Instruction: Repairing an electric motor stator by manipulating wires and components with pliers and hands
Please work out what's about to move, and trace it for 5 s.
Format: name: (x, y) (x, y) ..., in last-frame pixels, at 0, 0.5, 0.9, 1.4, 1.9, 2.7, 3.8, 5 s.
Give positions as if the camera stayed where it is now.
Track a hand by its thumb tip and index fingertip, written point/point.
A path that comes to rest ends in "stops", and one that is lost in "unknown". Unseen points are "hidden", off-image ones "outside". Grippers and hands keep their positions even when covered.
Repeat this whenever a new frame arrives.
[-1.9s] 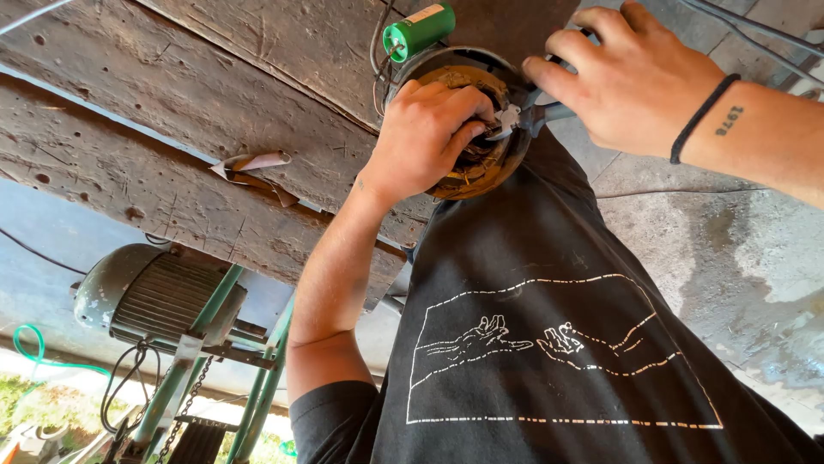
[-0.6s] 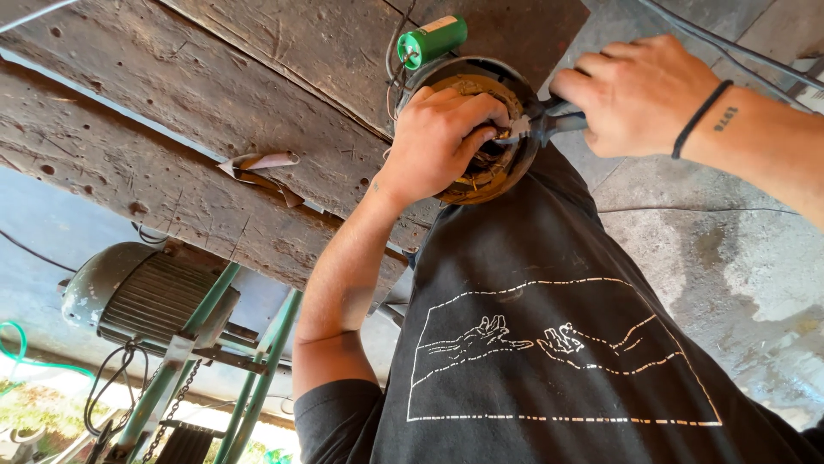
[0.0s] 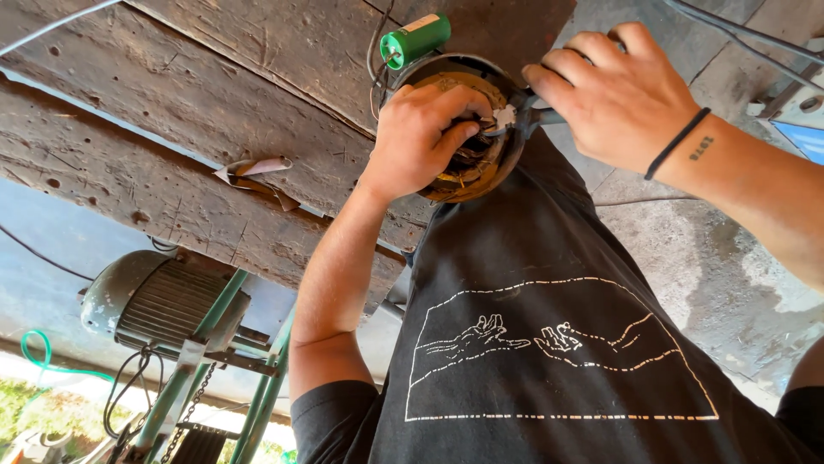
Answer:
dark-handled pliers: (528, 115) (526, 115) (534, 101) (544, 1) outside (472, 15) hidden hidden
round motor stator in metal housing: (461, 129) (458, 128) (460, 122) (467, 98) (471, 119) (457, 127) (459, 136) (466, 132)
thin copper lead wires: hidden hidden hidden hidden hidden (425, 107) (443, 103) (438, 96)
left hand: (477, 122)/(483, 114) (480, 121)/(479, 110) (473, 113)/(488, 103) (450, 99)/(461, 78) (455, 111)/(450, 97) (467, 107)/(466, 97) (454, 110)/(433, 105) (439, 102)/(433, 106)
right hand: (562, 92)/(531, 68) (571, 98)/(544, 80) (587, 89)/(546, 64) outside outside (504, 37)/(487, 39) (441, 101)/(443, 90) (441, 87)/(435, 79)

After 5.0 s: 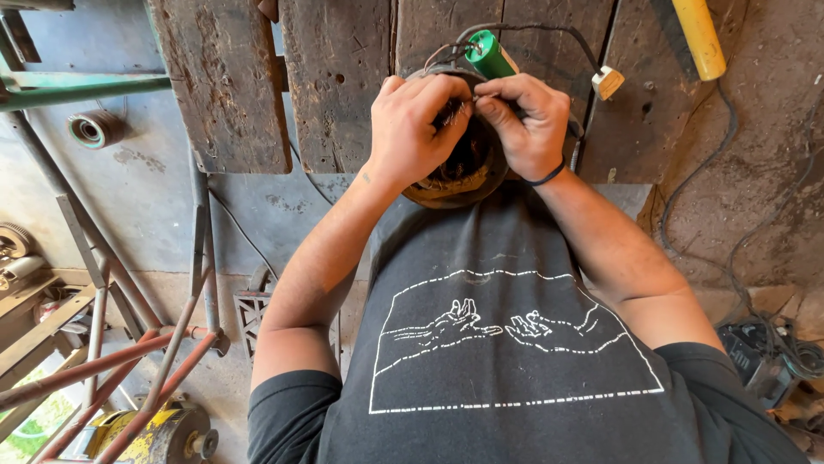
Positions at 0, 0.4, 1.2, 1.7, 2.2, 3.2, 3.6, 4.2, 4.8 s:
right hand: (478, 99)/(479, 90) (490, 92)/(490, 88) (495, 95)/(497, 86) (484, 102)/(486, 94) (490, 97)/(491, 90) (496, 102)/(499, 86) (483, 101)/(479, 90) (463, 112)/(465, 88) (477, 85)/(476, 81)

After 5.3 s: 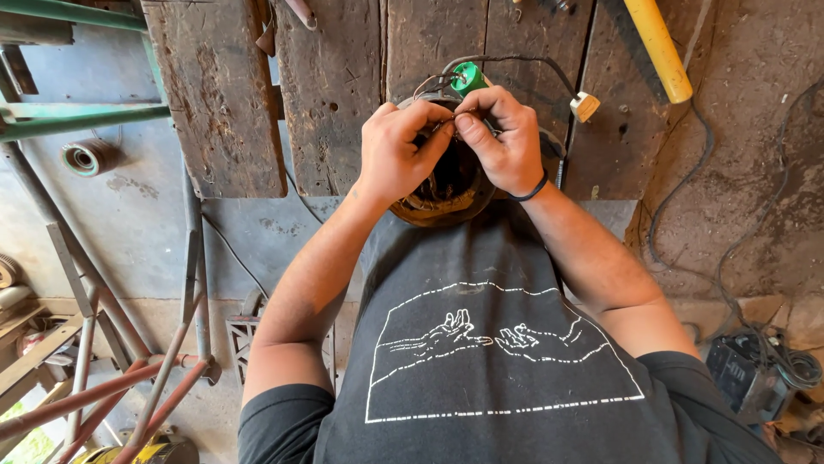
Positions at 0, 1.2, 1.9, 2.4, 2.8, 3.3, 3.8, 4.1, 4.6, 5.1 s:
thin copper lead wires: (453, 121) (450, 122) (459, 134) (469, 134) (472, 137) (477, 138) (477, 139) (479, 139) (480, 140) (483, 145)
left hand: (449, 127)/(450, 119) (446, 127)/(444, 127) (469, 144)/(441, 143) (449, 143)/(463, 125) (455, 139)/(462, 128) (469, 139)/(469, 125) (469, 137)/(468, 132) stops
right hand: (459, 114)/(459, 110) (455, 124)/(454, 112) (466, 126)/(477, 124) (470, 131)/(473, 118) (483, 123)/(478, 128) (484, 130)/(490, 150) (479, 136)/(498, 136) (489, 130)/(488, 153) (495, 135)/(493, 158) (492, 145)/(494, 157)

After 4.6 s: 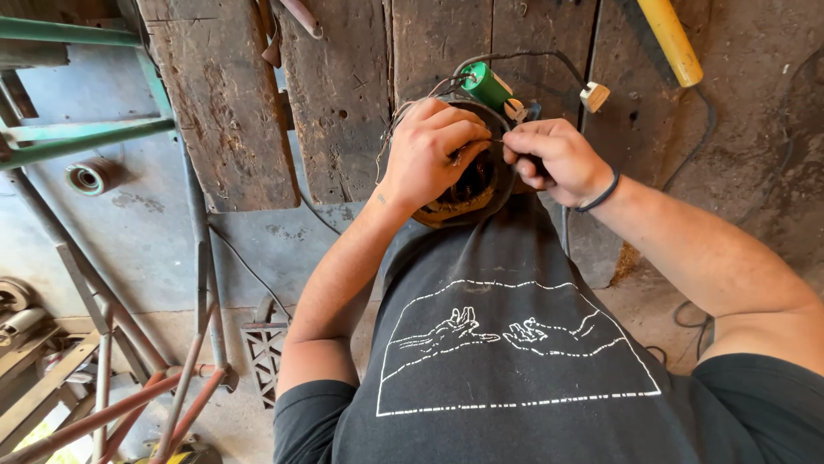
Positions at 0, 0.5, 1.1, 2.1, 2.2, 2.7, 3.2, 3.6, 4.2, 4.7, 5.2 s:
thin copper lead wires: (497, 140) (501, 146) (505, 145) (459, 125) (460, 125) (457, 128) (462, 121) (456, 126) stops
left hand: (485, 139)/(484, 137) (488, 142)/(487, 140) (491, 142)/(489, 138) (457, 116)/(441, 120) (459, 120)/(440, 125) (456, 134)/(455, 119) (459, 132)/(450, 122) (453, 134)/(447, 127) (459, 136)/(436, 134) (457, 136)/(444, 130) (458, 135)/(445, 127)
right hand: (511, 134)/(510, 157) (510, 145)/(511, 156) (514, 148)/(514, 154) (457, 136)/(460, 124) (454, 135)/(459, 129) (466, 121)/(469, 115) (461, 119)/(468, 111) (458, 128)/(451, 109) (462, 126)/(459, 113) (455, 133)/(459, 122) (458, 125)/(457, 120)

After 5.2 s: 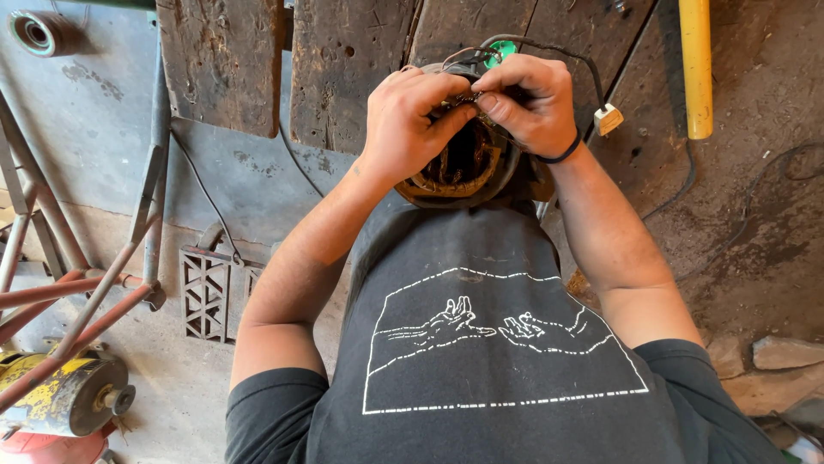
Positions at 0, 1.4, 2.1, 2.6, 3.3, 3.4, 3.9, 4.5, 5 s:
thin copper lead wires: (471, 98) (476, 99) (476, 101) (470, 94) (473, 97) (474, 96) (479, 99) (481, 109) (498, 99)
left hand: (474, 106)/(463, 93) (470, 96)/(461, 90) (474, 98)/(463, 98) (468, 99)/(465, 94) (467, 100)/(461, 94) (469, 100)/(460, 94) (476, 97)/(458, 91) (473, 137)/(458, 129) (487, 106)/(486, 98)
right hand: (478, 95)/(478, 89) (496, 86)/(499, 82) (481, 103)/(496, 98) (473, 95)/(476, 82) (477, 86)/(477, 86) (478, 85)/(478, 85) (487, 90)/(483, 46) (496, 92)/(502, 90) (501, 95)/(500, 76)

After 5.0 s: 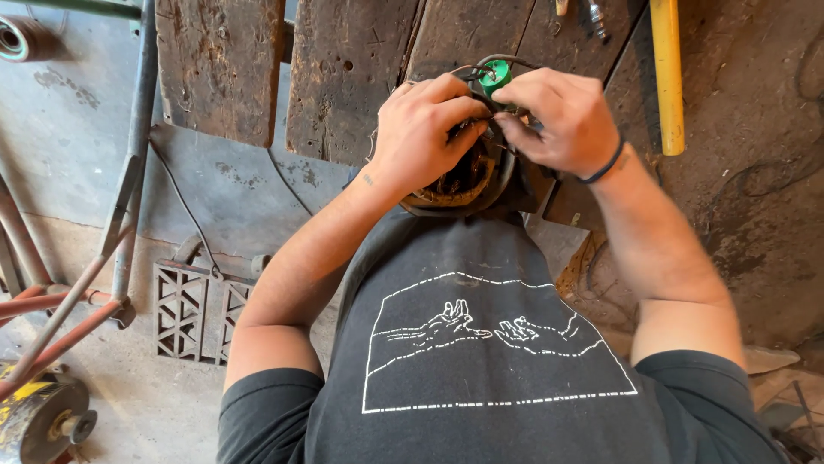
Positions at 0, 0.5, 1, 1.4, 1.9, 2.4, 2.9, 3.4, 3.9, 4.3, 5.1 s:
thin copper lead wires: (494, 115) (494, 120) (498, 121) (493, 129) (501, 129) (504, 126) (502, 134) (500, 129) (500, 129) (475, 123) (468, 114)
left hand: (483, 121)/(483, 114) (477, 122)/(483, 114) (484, 121)/(485, 117) (484, 124)/(484, 118) (486, 126)/(487, 120) (492, 120)/(492, 117) (489, 124)/(490, 123) (469, 133)/(475, 120) (458, 130)/(476, 121) (464, 133)/(453, 123) (463, 112)/(461, 111)
right hand: (497, 111)/(497, 94) (504, 96)/(525, 114) (497, 138)/(505, 105) (487, 128)/(526, 127) (520, 105)/(511, 112) (515, 117)/(511, 142) (516, 135)/(519, 153) (522, 121)/(528, 120) (523, 126)/(527, 124) (480, 128)/(482, 110) (470, 103)/(477, 108)

